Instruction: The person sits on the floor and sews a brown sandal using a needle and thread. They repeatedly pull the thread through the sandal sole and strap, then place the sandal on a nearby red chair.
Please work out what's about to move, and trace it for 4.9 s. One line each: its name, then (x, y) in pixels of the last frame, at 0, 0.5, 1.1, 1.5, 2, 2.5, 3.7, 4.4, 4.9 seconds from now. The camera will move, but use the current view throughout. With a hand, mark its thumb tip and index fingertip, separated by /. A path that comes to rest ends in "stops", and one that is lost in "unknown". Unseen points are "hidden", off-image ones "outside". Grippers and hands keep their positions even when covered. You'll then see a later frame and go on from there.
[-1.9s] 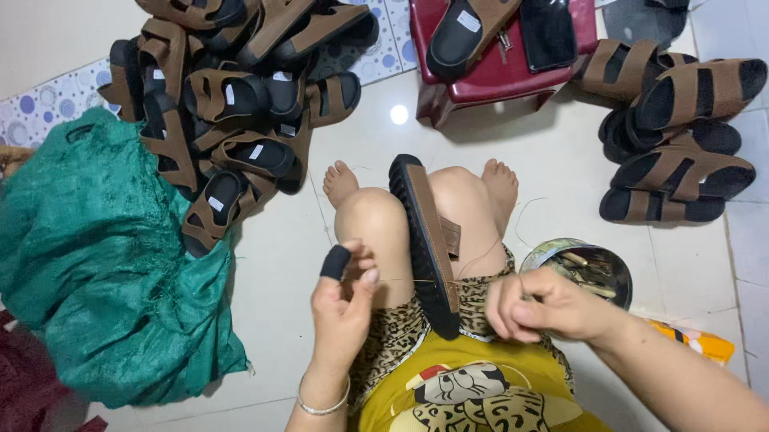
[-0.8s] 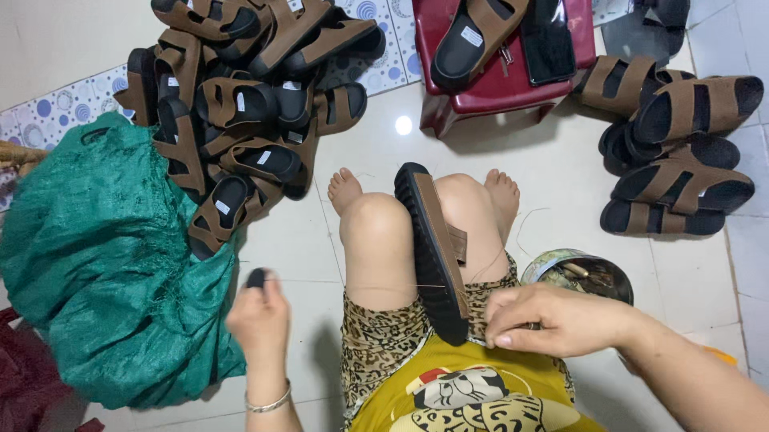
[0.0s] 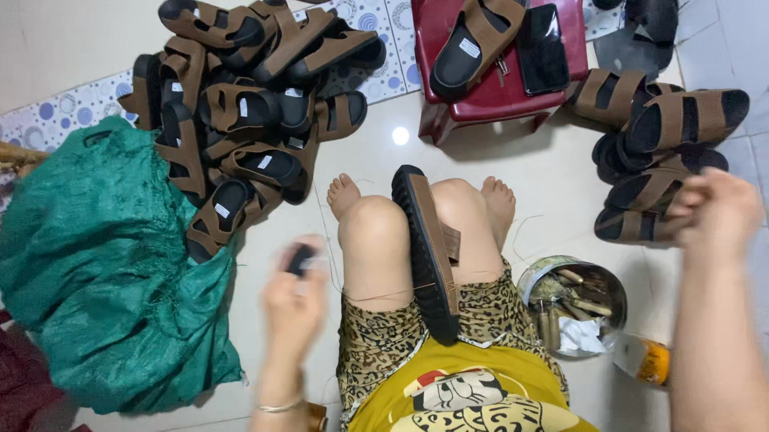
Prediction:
sewing awl needle: hidden hidden (467, 282) (548, 208) (459, 283) (460, 284) (452, 282) (529, 265) (501, 281)
brown sewing thread: (384, 295) (435, 282) (379, 271) (377, 279) (472, 250) (472, 250) (433, 291) (412, 273) (424, 276)
left hand: (312, 267)/(318, 250) (391, 275)/(411, 285) (297, 222)/(307, 217) (285, 252)/(287, 250) (436, 307)/(418, 250) (445, 304)/(422, 251) (429, 293)/(430, 286) (360, 269)/(350, 248) (404, 283)/(407, 268)
right hand: (693, 182)/(693, 187) (483, 289)/(469, 259) (457, 252)/(449, 287) (527, 217)/(527, 185) (479, 295)/(449, 275) (483, 294)/(451, 278) (463, 291)/(451, 269) (513, 281)/(502, 286) (472, 297)/(465, 276)

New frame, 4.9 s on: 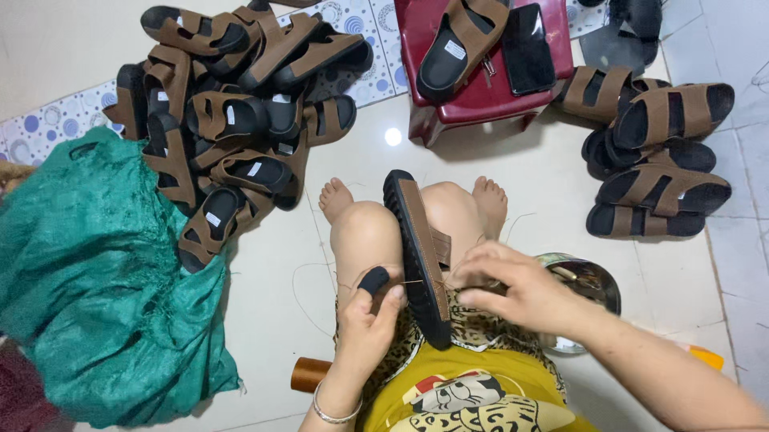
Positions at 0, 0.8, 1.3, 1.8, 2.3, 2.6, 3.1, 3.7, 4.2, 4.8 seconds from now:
sewing awl needle: (493, 286) (526, 257) (544, 241) (479, 281) (538, 211) (450, 282) (446, 282) (427, 274) (442, 276) (484, 265)
brown sewing thread: (416, 282) (418, 288) (397, 279) (374, 276) (380, 281) (450, 207) (450, 207) (450, 207) (413, 289) (449, 264)
left hand: (396, 290)/(398, 274) (404, 298)/(403, 290) (323, 267)/(345, 277) (289, 241)/(312, 250) (311, 255)/(302, 256) (423, 300)/(403, 254) (433, 308)/(411, 256) (432, 304)/(406, 253) (405, 285)/(409, 283) (459, 323)/(403, 254)
right hand: (464, 302)/(457, 280) (467, 277)/(468, 276) (524, 232)/(516, 218) (448, 274)/(443, 297) (522, 225)/(522, 186) (473, 293)/(440, 275) (474, 291)/(440, 277) (431, 280)/(437, 272) (447, 287)/(437, 264) (462, 282)/(466, 293)

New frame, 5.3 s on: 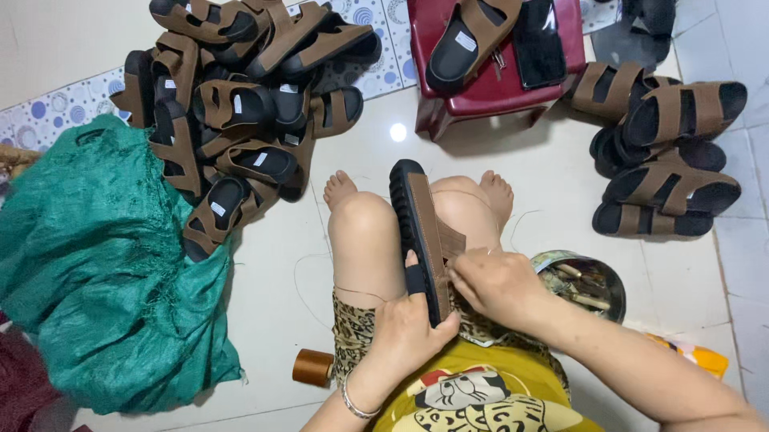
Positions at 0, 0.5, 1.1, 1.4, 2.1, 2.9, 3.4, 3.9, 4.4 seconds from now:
brown sandal with black sole: (425, 250) (431, 270) (419, 265) (418, 267) (425, 267) (425, 266) (422, 265) (423, 265) (428, 267)
sewing awl needle: hidden hidden (476, 311) (466, 307) (449, 299) stops
brown sewing thread: (452, 269) (468, 282) (384, 294) (379, 299) (432, 296) (432, 296) (432, 296) (409, 306) (419, 301)
left hand: (455, 313)/(412, 267) (425, 332)/(414, 350) (302, 249)/(319, 235) (302, 256)/(316, 260) (431, 328)/(410, 265) (430, 325)/(413, 268) (435, 323)/(411, 268) (397, 320)/(397, 321) (410, 311)/(408, 306)
right hand: (458, 272)/(466, 273) (561, 228)/(556, 210) (449, 306)/(440, 326) (459, 255)/(460, 278) (474, 310)/(443, 293) (477, 307)/(443, 295) (462, 312)/(444, 293) (445, 305)/(441, 282) (457, 310)/(443, 290)

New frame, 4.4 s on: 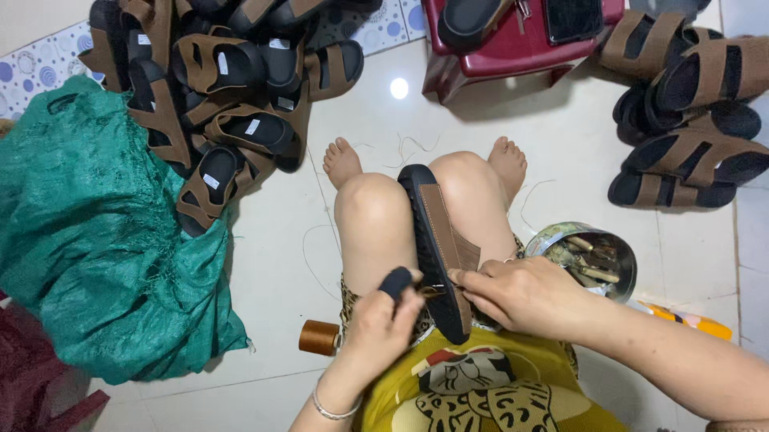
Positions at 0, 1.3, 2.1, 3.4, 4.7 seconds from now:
sewing awl needle: (458, 286) (457, 279) hidden (703, 157) hidden
brown sewing thread: (429, 289) (431, 304) (436, 284) (454, 285) (441, 279)
left hand: (420, 300)/(416, 294) (411, 332)/(399, 340) (418, 290)/(417, 274) (421, 324)/(396, 350) (330, 253)/(317, 246)
right hand: (469, 298)/(455, 276) (462, 288)/(452, 263) (538, 283)/(497, 262) (672, 144)/(673, 134) (504, 268)/(479, 238)

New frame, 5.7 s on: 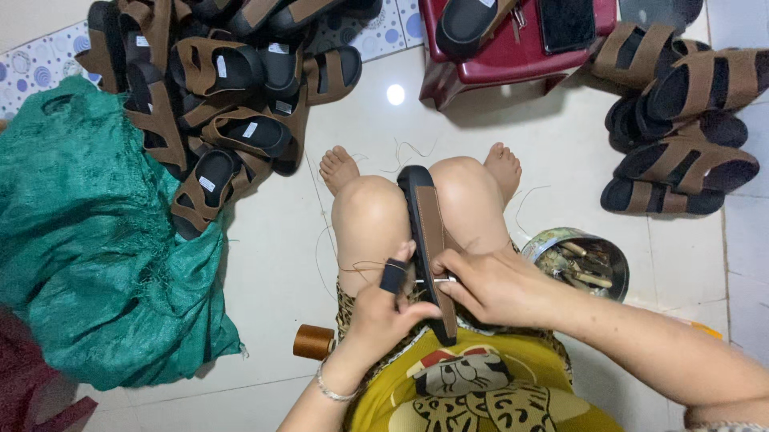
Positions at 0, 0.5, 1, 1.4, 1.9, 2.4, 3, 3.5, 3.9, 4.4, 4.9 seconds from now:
brown sandal with black sole: (430, 254) (433, 261) (437, 262) (434, 263) (432, 260) (434, 269) (434, 263) (428, 257) stops
sewing awl needle: (442, 280) (452, 286) (455, 291) (555, 293) (498, 277) hidden hidden (488, 288) (557, 210) (454, 282) (457, 275)
brown sewing thread: (367, 268) (424, 300) (433, 293) (414, 288) (478, 263) (383, 333) (442, 293) (379, 275) (376, 277) (462, 218) (462, 218)
left hand: (425, 312)/(397, 257) (407, 308)/(402, 312) (430, 310)/(431, 292) (369, 283)/(365, 274) (456, 312)/(454, 324) (387, 355)/(386, 348) (398, 291)/(422, 279) (289, 227)/(309, 221) (276, 249)/(268, 247) (436, 316)/(410, 244) (441, 308)/(412, 248)
right hand: (445, 286)/(444, 272) (454, 296)/(444, 267) (464, 300)/(449, 275) (518, 306)/(528, 307) (467, 282)/(475, 297) (465, 269)/(454, 266) (487, 300)/(472, 267) (460, 282)/(443, 304) (527, 223)/(523, 178) (475, 294)/(444, 274) (487, 297)/(445, 271)

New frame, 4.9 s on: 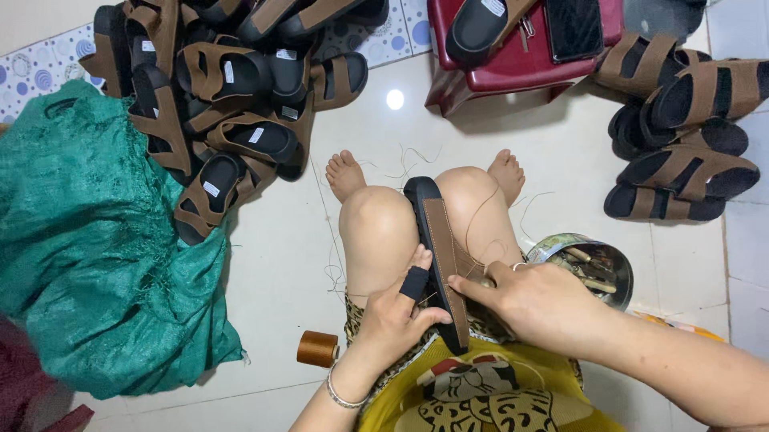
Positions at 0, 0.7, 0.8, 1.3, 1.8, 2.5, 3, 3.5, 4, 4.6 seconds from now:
brown sandal with black sole: (440, 264) (452, 272) (453, 272) (449, 272) (453, 271) (444, 278) (456, 286) (448, 281) stops
sewing awl needle: (469, 283) (472, 291) (467, 293) (523, 297) (531, 307) hidden hidden (534, 317) (580, 218) (468, 293)
brown sewing thread: (471, 224) (440, 302) (449, 294) (474, 276) (484, 275) (471, 271) (465, 292) (399, 280) (385, 291) (450, 293)
left hand: (453, 316)/(425, 256) (425, 303)/(433, 294) (438, 304)/(443, 292) (402, 294)/(395, 271) (498, 350)/(432, 276) (457, 340)/(421, 284) (414, 315)/(438, 298) (278, 236)/(290, 220) (275, 256)/(282, 259) (444, 330)/(414, 251)
right hand: (499, 305)/(456, 279) (477, 299)/(464, 272) (480, 301)/(465, 277) (498, 312)/(492, 313) (494, 330)/(495, 334) (674, 160)/(678, 167) (505, 302)/(485, 260) (498, 315)/(487, 330) (547, 219)/(548, 188) (487, 306)/(456, 285)

